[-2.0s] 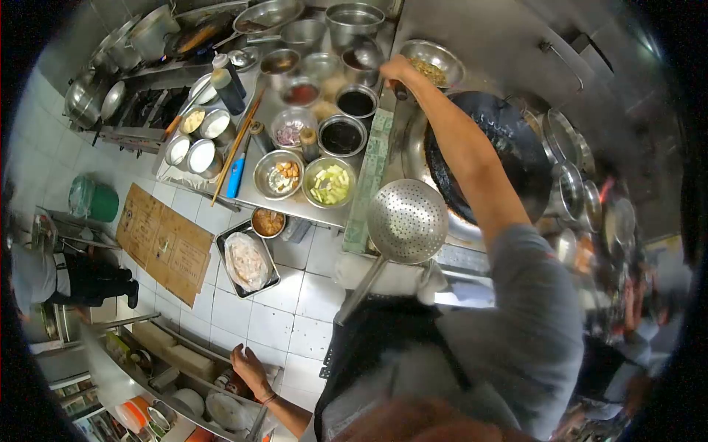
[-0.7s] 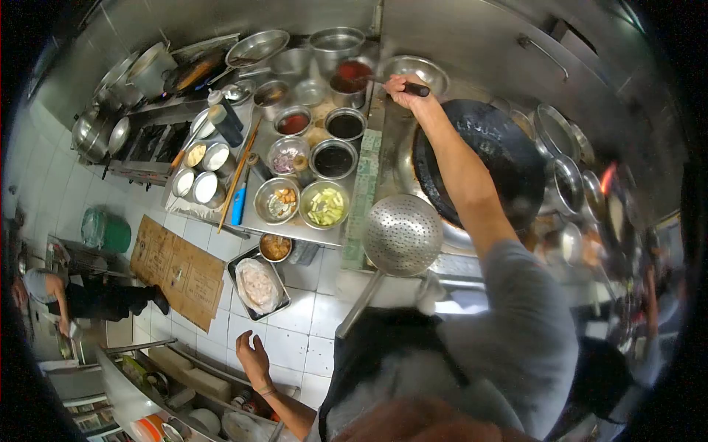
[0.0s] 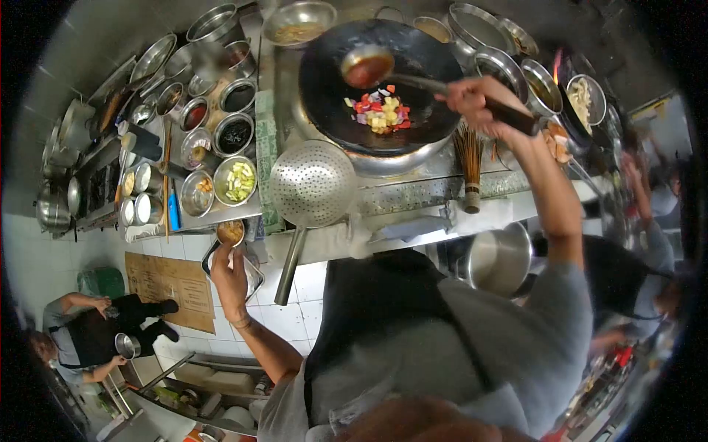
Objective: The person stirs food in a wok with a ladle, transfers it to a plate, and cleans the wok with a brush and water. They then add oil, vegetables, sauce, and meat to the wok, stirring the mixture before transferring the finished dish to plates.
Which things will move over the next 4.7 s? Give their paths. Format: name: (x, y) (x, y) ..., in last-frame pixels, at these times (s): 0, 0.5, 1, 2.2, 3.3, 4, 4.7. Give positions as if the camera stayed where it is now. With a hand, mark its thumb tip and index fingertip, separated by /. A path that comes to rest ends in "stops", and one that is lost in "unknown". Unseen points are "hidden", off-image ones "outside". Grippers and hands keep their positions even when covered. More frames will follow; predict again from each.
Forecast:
long steel ladle with wooden grip: (426, 85) (464, 145) (476, 143) (465, 136) (437, 113) (434, 157) (485, 47)
left hand: (237, 251)/(233, 242) (358, 103)/(354, 100) (370, 93)/(367, 85) (373, 87)/(363, 80) (337, 229)/(365, 243) (393, 173)/(389, 158) (409, 153)/(406, 147)
right hand: (454, 89)/(449, 95) (487, 180)/(479, 175) (495, 189)/(486, 180) (487, 187)/(479, 171) (459, 177)/(462, 158) (488, 222)/(483, 197) (482, 73)/(488, 60)

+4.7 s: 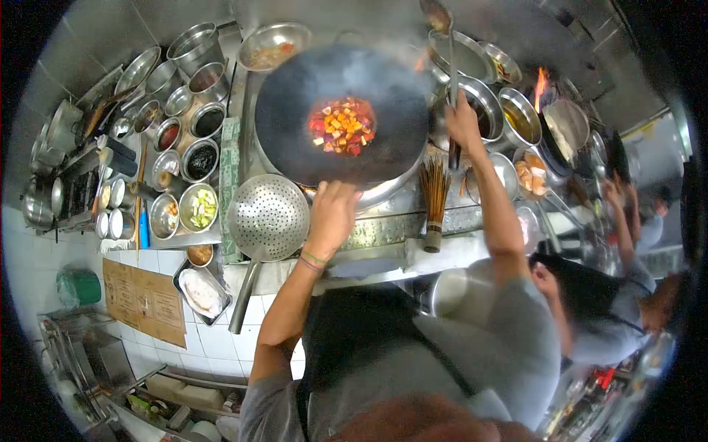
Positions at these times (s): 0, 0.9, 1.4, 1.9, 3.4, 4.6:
long steel ladle with wooden grip: (454, 77) (470, 56) (476, 54) (485, 53) (505, 244) (506, 241)
left hand: (355, 197)/(353, 191) (202, 309)/(199, 299) (208, 362)/(204, 354) (222, 359)/(219, 350) (474, 206)/(491, 190) (475, 205)/(490, 191)
right hand: (448, 107)/(456, 91) (474, 76)/(477, 75) (484, 50)/(485, 52) (487, 70)/(489, 68) (496, 270)/(505, 259) (493, 269)/(503, 258)

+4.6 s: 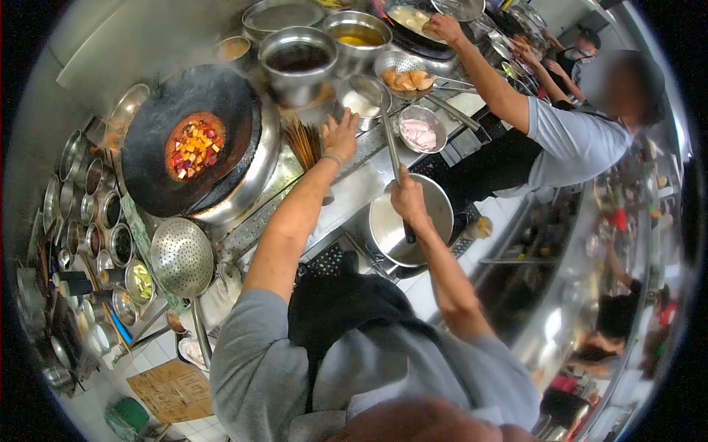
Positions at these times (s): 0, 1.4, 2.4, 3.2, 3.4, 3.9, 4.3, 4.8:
long steel ladle with wooden grip: (392, 149) (393, 150) (405, 127) (217, 169) (226, 163) (245, 170) (353, 166) (355, 190)
large black wok: (190, 141) (190, 141) (190, 141) (190, 141) (190, 141) (190, 141) (195, 136) (193, 127)
left hand: (347, 135)/(356, 114) (346, 136)/(356, 113) (283, 250)/(275, 227) (249, 296)/(245, 277) (241, 302)/(236, 283) (192, 235)/(188, 219) (210, 194)/(205, 193) (213, 182)/(196, 183)
right hand: (395, 183)/(401, 168) (398, 178)/(402, 165) (425, 158)/(426, 164) (244, 194)/(241, 183) (257, 202)/(245, 181) (289, 219)/(281, 194) (361, 223)/(368, 204) (529, 339)/(526, 336)

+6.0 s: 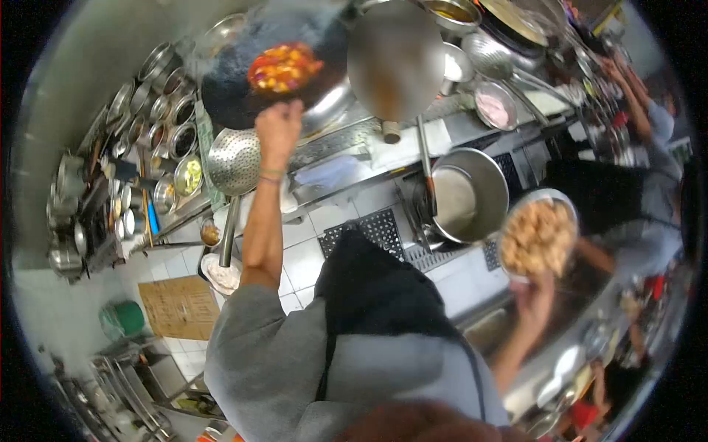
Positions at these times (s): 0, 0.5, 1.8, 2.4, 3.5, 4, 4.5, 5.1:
long steel ladle with wooden grip: (424, 155) (424, 155) (424, 155) (424, 155) (340, 76) (316, 70) (352, 34) (406, 18)
large black wok: (279, 69) (271, 74) (265, 49) (286, 79) (284, 69) (284, 81) (285, 70) (289, 66)
small steel bowl for fried meat: (538, 235) (279, 51) (506, 422) hidden hidden hidden hidden hidden
white cloth: (288, 199) (288, 199) (288, 199) (288, 199) (288, 199) (288, 199) (288, 199) (281, 183)
left hand: (301, 102)/(292, 113) (284, 113)/(277, 125) (278, 82)/(270, 76) (295, 103)/(292, 115) (295, 81)/(290, 96) (278, 82)/(276, 98) (274, 86)/(270, 97) (286, 181)/(268, 175)
right hand: (535, 266)/(539, 248) (318, 57)/(298, 28) (497, 422)/(492, 424) (450, 182)/(452, 177) (389, 93)/(372, 76) (362, 73)/(342, 60) (402, 89)/(400, 68) (419, 23)/(420, 24)

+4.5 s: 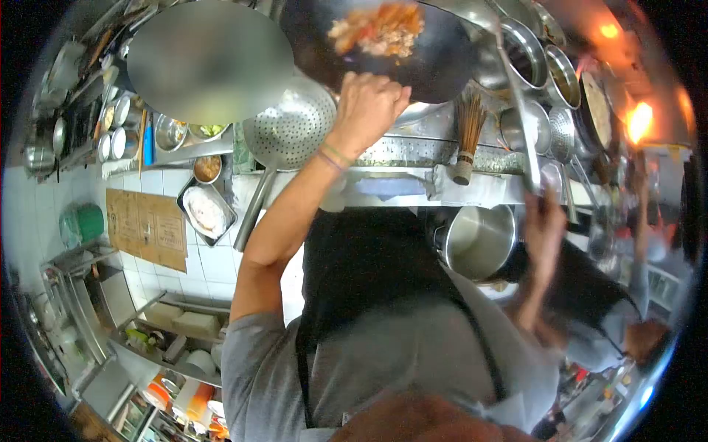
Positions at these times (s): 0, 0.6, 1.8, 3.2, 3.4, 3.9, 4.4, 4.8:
long steel ladle with wooden grip: (517, 94) (551, 95) (440, 48) (471, 89) (473, 122) (457, 94) (481, 145) (473, 86)
large black wok: (378, 39) (384, 35) (384, 35) (381, 60) (382, 43) (392, 62) (377, 79) (378, 78)
white cloth: (334, 193) (335, 179) (349, 93) (373, 168) (384, 111) (392, 131) (398, 146) (380, 175)
left hand: (405, 94)/(391, 102) (342, 183)/(323, 167) (342, 72)/(360, 84) (380, 135)/(385, 137) (385, 91)/(392, 97) (394, 115)/(397, 121) (398, 115)/(401, 123) (387, 144)/(386, 151)
right hand: (526, 191)/(536, 170) (560, 113)/(558, 110) (442, 75)/(446, 63) (503, 147)/(503, 121) (514, 185)/(512, 155) (489, 142)/(489, 119) (532, 203)/(529, 175) (501, 141)/(503, 119)

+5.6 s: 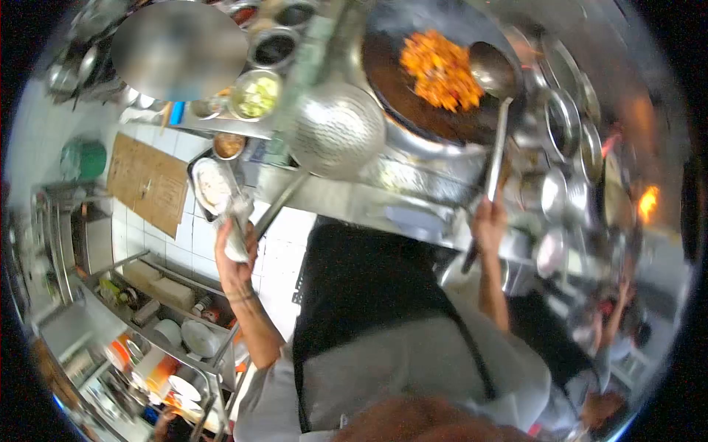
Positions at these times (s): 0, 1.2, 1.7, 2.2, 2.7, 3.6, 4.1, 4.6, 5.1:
long steel ladle with wooden grip: (498, 149) outside (539, 98) (501, 156) (533, 224) (524, 180) (492, 184) (510, 185) (502, 158)
large black wok: (440, 71) (440, 71) (440, 71) (435, 86) (437, 90) (440, 97) (439, 119) (439, 120) (439, 112)
white cloth: (237, 228) (180, 243) (380, 153) (431, 128) (435, 162) (430, 133) (432, 175) (417, 174) (423, 171)
left hand: (226, 220)/(239, 215) (173, 242)/(181, 234) (364, 120)/(390, 127) (439, 109)/(440, 119) (450, 145)/(457, 150) (441, 115)/(441, 124) (442, 152)/(445, 163) (427, 160)/(426, 168) (427, 153)/(430, 161)
right hand: (483, 196)/(491, 182) outside (526, 65)/(524, 78) (525, 203)/(520, 171) (545, 266)/(547, 242) (518, 223)/(530, 204) (508, 226)/(512, 199) (519, 222)/(524, 200) (506, 185)/(512, 165)

